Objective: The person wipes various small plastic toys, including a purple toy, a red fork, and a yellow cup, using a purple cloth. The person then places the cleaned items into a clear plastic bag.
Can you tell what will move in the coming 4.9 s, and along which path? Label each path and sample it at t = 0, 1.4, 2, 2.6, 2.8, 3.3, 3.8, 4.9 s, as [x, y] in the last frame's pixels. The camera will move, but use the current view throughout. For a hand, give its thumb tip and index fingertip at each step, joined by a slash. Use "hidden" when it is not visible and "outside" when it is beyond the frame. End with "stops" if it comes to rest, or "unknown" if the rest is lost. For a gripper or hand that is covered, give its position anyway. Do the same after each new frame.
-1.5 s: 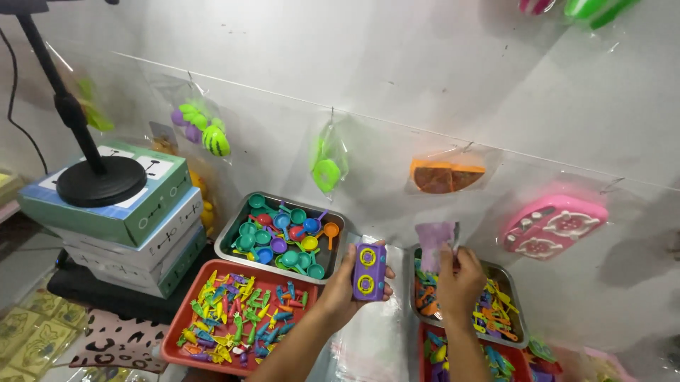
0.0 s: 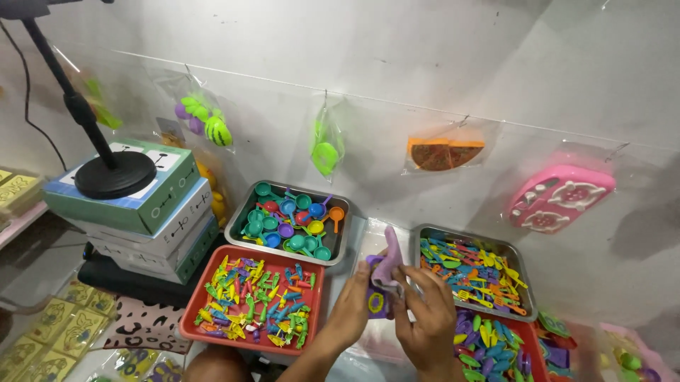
purple toy stove: [377, 291] [375, 275] [368, 268] [382, 281] [375, 285] [378, 281] [368, 278] [365, 293]
purple cloth: [389, 263] [391, 292] [383, 295] [421, 286] [403, 281] [404, 283] [386, 294] [379, 275]
left hand: [360, 270]/[379, 268] [362, 265]/[387, 248] [360, 265]/[374, 253] [372, 288]/[367, 282] [383, 298]/[378, 288] [388, 295]/[389, 285] [366, 284]/[368, 255] [352, 274]/[375, 260]
right hand: [393, 293]/[393, 274] [383, 319]/[384, 304] [387, 301]/[401, 270] [434, 289]/[414, 269] [404, 301]/[408, 277] [403, 297]/[401, 286] [386, 305]/[379, 290] [387, 301]/[381, 280]

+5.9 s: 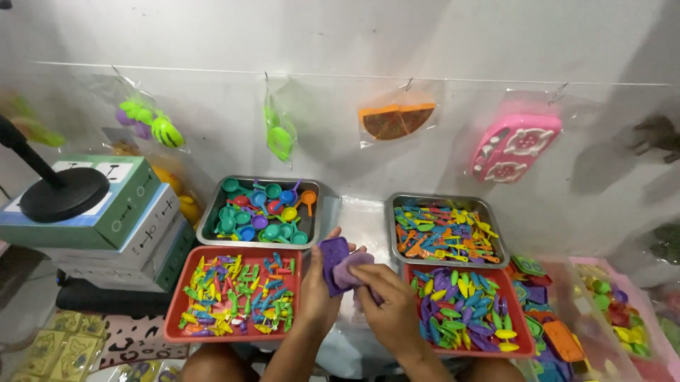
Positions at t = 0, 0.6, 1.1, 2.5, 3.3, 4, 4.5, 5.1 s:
purple toy stove: [336, 265] [351, 240] [340, 237] stops
purple cloth: [354, 270] [427, 257] [529, 234] [515, 230] [392, 237] [379, 249] [378, 244] [382, 238]
red toy utensil set: hidden hidden hidden [448, 195] [377, 262] [367, 276] [358, 274] [356, 254]
left hand: [316, 247]/[340, 229] [355, 250]/[352, 227] [396, 242]/[388, 220] [442, 199]/[442, 193] [376, 251]/[379, 237] [359, 256]/[362, 251] [355, 254]/[357, 251] [347, 244]/[348, 241]
right hand: [358, 289]/[348, 270] [442, 257]/[441, 241] [553, 217]/[539, 223] [541, 234]/[526, 225] [393, 252]/[390, 235] [375, 242]/[379, 249] [380, 247]/[374, 234] [383, 248]/[379, 240]

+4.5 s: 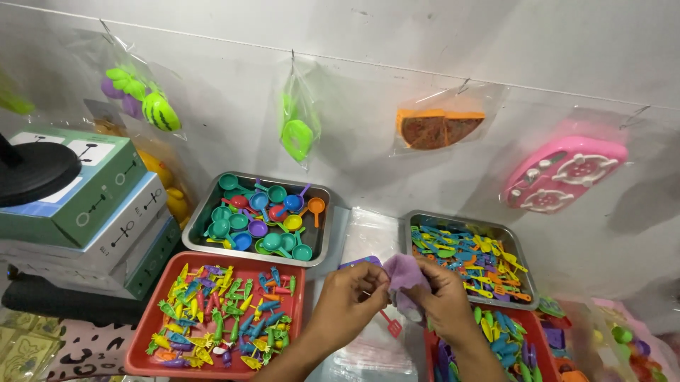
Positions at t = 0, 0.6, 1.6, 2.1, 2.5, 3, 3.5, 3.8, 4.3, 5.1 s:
purple cloth: [405, 280] [410, 274] [422, 261] [409, 280] [411, 279] [424, 268] [428, 271] [420, 262] [410, 281] [398, 293]
red toy utensil set: [389, 318] [387, 294] [378, 277] [388, 271] [389, 271] [385, 261] [394, 261] [382, 243] [381, 264] [367, 276]
left hand: [386, 294]/[388, 290] [377, 280]/[378, 277] [367, 261]/[374, 260] [385, 285]/[387, 282] [385, 288]/[390, 285] [377, 272]/[385, 270] [379, 277]/[386, 273] [367, 265]/[378, 263] [380, 277]/[379, 253] [383, 281]/[382, 285]
right hand: [407, 284]/[400, 268] [410, 286]/[405, 275] [445, 269]/[431, 261] [408, 284]/[402, 268] [412, 280]/[402, 264] [442, 262]/[427, 259] [435, 267]/[426, 255] [444, 263]/[426, 255] [406, 289]/[400, 288] [398, 312]/[391, 297]

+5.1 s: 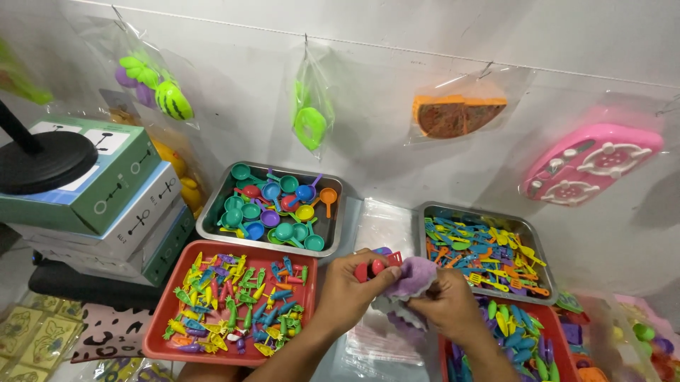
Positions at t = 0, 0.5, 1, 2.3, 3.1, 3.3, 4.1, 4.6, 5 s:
purple cloth: [410, 285] [413, 265] [427, 266] [426, 260] [431, 283] [438, 278] [425, 279] [425, 286] [429, 284]
red toy utensil set: [378, 267] [364, 257] [381, 273] [373, 246] [397, 270] [403, 266] [410, 254] [404, 259] [403, 271]
left hand: [395, 273]/[394, 276] [373, 250]/[377, 253] [391, 271]/[391, 274] [370, 247]/[388, 247] [384, 264]/[396, 235] [404, 291]/[408, 257] [388, 289]/[381, 302] [393, 272]/[398, 263] [395, 275]/[399, 273]
right hand: [409, 304]/[403, 289] [429, 275]/[420, 275] [417, 278]/[409, 259] [443, 260]/[432, 249] [411, 283]/[413, 267] [417, 279]/[427, 268] [411, 276]/[419, 263] [412, 282]/[415, 273] [412, 293]/[414, 274]

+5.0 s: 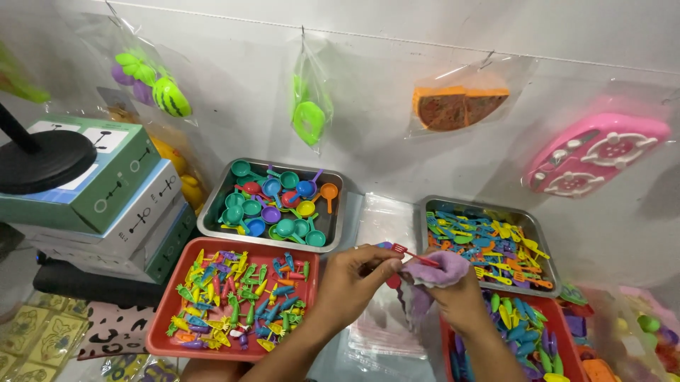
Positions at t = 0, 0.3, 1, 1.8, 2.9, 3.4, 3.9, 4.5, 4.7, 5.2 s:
purple cloth: [431, 275] [426, 269] [509, 243] [482, 238] [409, 272] [410, 274] [406, 286] [426, 263] [422, 262] [422, 267]
red toy utensil set: [405, 262] [382, 249] [400, 263] [390, 260] stops
blue toy pan: [306, 189] [306, 189] [306, 189] hidden hidden hidden hidden [416, 253] [414, 253] [408, 252]
left hand: [397, 266]/[401, 264] [375, 244]/[379, 245] [395, 262]/[383, 240] [276, 185]/[275, 188] [393, 278]/[395, 277] [392, 275]/[398, 271] [390, 277]/[397, 275] [400, 269]/[407, 260] [412, 283]/[415, 279] [417, 293]/[414, 290]
right hand: [415, 284]/[417, 265] [423, 266]/[424, 250] [556, 227]/[535, 225] [504, 241]/[497, 224] [422, 267]/[416, 250] [414, 277]/[408, 254] [414, 283]/[407, 265] [419, 274]/[421, 239] [430, 261]/[428, 261] [426, 270]/[417, 263]

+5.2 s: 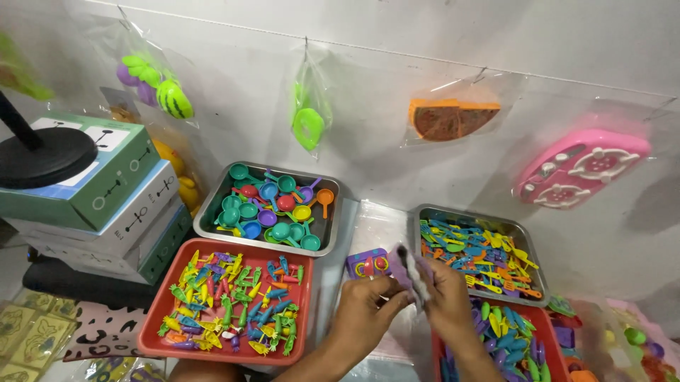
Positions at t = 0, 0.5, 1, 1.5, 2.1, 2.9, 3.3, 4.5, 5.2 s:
purple cloth: [410, 274] [406, 252] [400, 262] [439, 240] [457, 249] [436, 251] [419, 262] [411, 285] [396, 315]
blue toy pan: [397, 258] [391, 258] [385, 267] [362, 246] [357, 241] stops
small blue toy piece: hidden hidden hidden hidden hidden [298, 252] [417, 258] [399, 269] [418, 279]
left hand: [404, 298]/[402, 296] [395, 285]/[391, 287] [385, 282]/[383, 266] [354, 243]/[350, 240] [295, 261]/[273, 259] [299, 244]/[305, 240] [406, 266]/[406, 255] [395, 281]/[396, 274] [392, 284]/[389, 303]
right hand: [414, 277]/[406, 270] [404, 273]/[395, 278] [397, 282]/[396, 271] [433, 253]/[427, 255] [465, 238]/[453, 228] [461, 245]/[445, 231] [444, 271]/[431, 263] [417, 285]/[412, 259] [432, 279]/[428, 258]

